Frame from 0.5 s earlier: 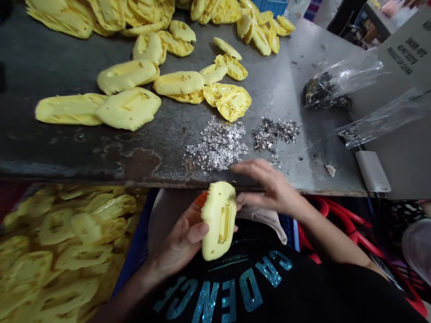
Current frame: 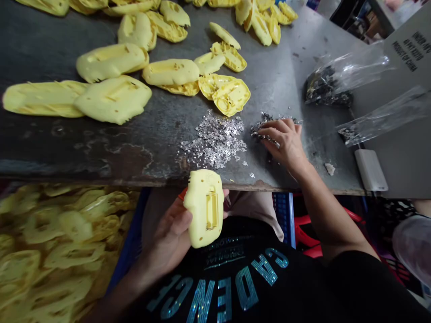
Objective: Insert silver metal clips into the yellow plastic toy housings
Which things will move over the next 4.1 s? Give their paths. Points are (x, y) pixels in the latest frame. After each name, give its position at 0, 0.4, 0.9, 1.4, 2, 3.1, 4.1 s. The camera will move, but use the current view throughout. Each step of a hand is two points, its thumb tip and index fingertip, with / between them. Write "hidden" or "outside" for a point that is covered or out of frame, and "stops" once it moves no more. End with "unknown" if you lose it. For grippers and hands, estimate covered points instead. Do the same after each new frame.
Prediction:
yellow plastic toy housing: (205, 207) (205, 208) (201, 210) (203, 210) (204, 208) (213, 218) (217, 215)
small silver metal clip: hidden hidden hidden hidden (252, 164) (225, 201) (226, 205)
left hand: (189, 209)/(207, 186) (185, 205)/(212, 186) (173, 206)/(210, 189) (178, 205)/(212, 184) (178, 199)/(219, 189) (191, 207)/(226, 192) (200, 217)/(218, 188)
right hand: (262, 140)/(259, 136) (269, 143)/(267, 144) (258, 142)/(255, 146) (252, 154)/(250, 156) (254, 163)/(253, 163) (233, 208)/(228, 205) (233, 207)/(226, 193)

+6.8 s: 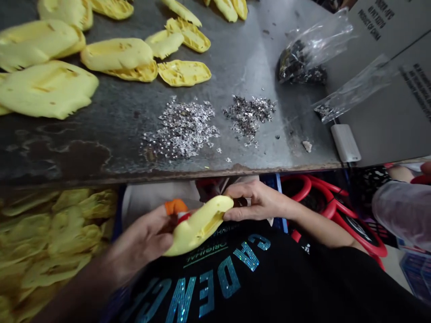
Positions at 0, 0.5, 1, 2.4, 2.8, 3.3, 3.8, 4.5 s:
yellow plastic toy housing: (199, 226) (196, 230) (188, 202) (187, 203) (185, 202) (186, 202) stops
left hand: (178, 226)/(194, 208) (185, 226)/(214, 200) (169, 191)/(193, 173) (170, 187)/(195, 175) (165, 192)/(197, 178) (166, 191)/(193, 175) (165, 190)/(195, 174) (170, 188)/(200, 177)
right hand: (223, 225)/(225, 215) (232, 218)/(224, 199) (282, 142)/(280, 140) (287, 136)/(283, 136) (260, 147)/(256, 146) (261, 143)/(258, 144) (258, 143)/(256, 144) (270, 153)/(271, 154)

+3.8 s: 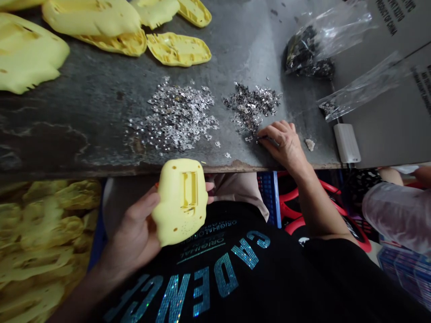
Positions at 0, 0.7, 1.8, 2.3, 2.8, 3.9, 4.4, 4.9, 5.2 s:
yellow plastic toy housing: (181, 201) (180, 202) (183, 212) (180, 214) (183, 212) (171, 243) (145, 193) (168, 197) (173, 198)
small silver metal clip: hidden (274, 147) (187, 175) (192, 179) (188, 180) hidden hidden hidden hidden
small silver metal clip: hidden hidden hidden hidden hidden hidden (229, 160) (232, 162) (237, 169)
left hand: (154, 186)/(189, 168) (160, 185)/(195, 172) (156, 190)/(205, 177) (160, 190)/(202, 183) (157, 190)/(204, 170) unknown
right hand: (260, 138)/(257, 139) (272, 150)/(273, 150) (203, 181)/(188, 181) (209, 184)/(188, 184) (208, 180)/(179, 179) (182, 223)/(183, 211) (232, 158)/(230, 162) (237, 162)/(234, 165) (239, 167)/(238, 171)

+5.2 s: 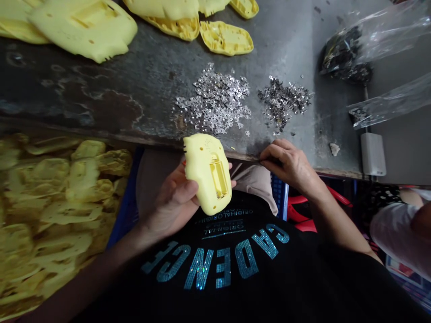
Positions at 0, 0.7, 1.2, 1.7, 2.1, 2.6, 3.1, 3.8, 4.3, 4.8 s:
yellow plastic toy housing: (208, 173) (222, 183) (225, 183) (226, 182) (223, 181) (227, 181) (233, 180) (233, 181) (221, 181) (213, 168)
small silver metal clip: (260, 160) (227, 170) (227, 168) (230, 170) hidden hidden hidden hidden hidden hidden
left hand: (196, 176)/(214, 155) (205, 178)/(229, 158) (207, 175)/(235, 156) (214, 180)/(226, 150) (209, 176)/(233, 164) (217, 187)/(232, 172) (224, 192)/(232, 177) (220, 190)/(228, 169) (197, 184)/(225, 153) (182, 159)/(226, 151)
right hand: (262, 159)/(261, 162) (230, 172)/(235, 173) (231, 170)/(234, 172) (229, 175)/(233, 174) (236, 173)/(230, 154) (233, 179)/(232, 145) (238, 178)/(235, 140) (235, 181)/(229, 138) (298, 135)/(292, 134) (293, 137)/(294, 137)

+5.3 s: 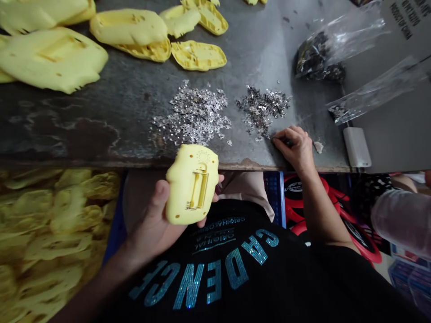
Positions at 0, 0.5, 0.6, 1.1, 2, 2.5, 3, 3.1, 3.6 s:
yellow plastic toy housing: (192, 184) (186, 185) (185, 186) (204, 185) (201, 196) (195, 192) (195, 190) (196, 190) (183, 187)
small silver metal clip: (271, 138) (266, 138) (269, 142) (238, 170) (206, 183) (210, 183) (208, 182) (209, 181) (197, 177)
left hand: (154, 176)/(209, 167) (147, 180)/(202, 168) (147, 179)/(202, 167) (180, 172)/(219, 169) (174, 184)/(217, 177) (173, 195)/(200, 165) (182, 201)/(191, 169) (184, 199)/(193, 168) (161, 187)/(192, 161)
right hand: (274, 140)/(274, 141) (268, 141)/(269, 142) (269, 144)/(271, 143) (244, 173)/(243, 171) (220, 192)/(207, 191) (213, 188)/(211, 162) (205, 189)/(202, 149) (205, 187)/(202, 150) (194, 186)/(192, 149)

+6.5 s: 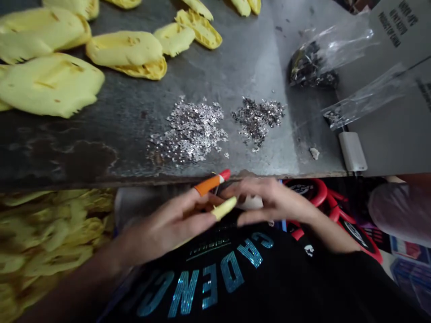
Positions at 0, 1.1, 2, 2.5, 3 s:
left hand: (211, 221)/(224, 188) (196, 182)/(227, 179) (204, 178)/(230, 173) (200, 179)/(226, 170) (195, 186)/(222, 169)
right hand: (230, 223)/(219, 203) (227, 185)/(223, 182) (232, 184)/(218, 180) (234, 184)/(216, 180) (238, 189)/(217, 187)

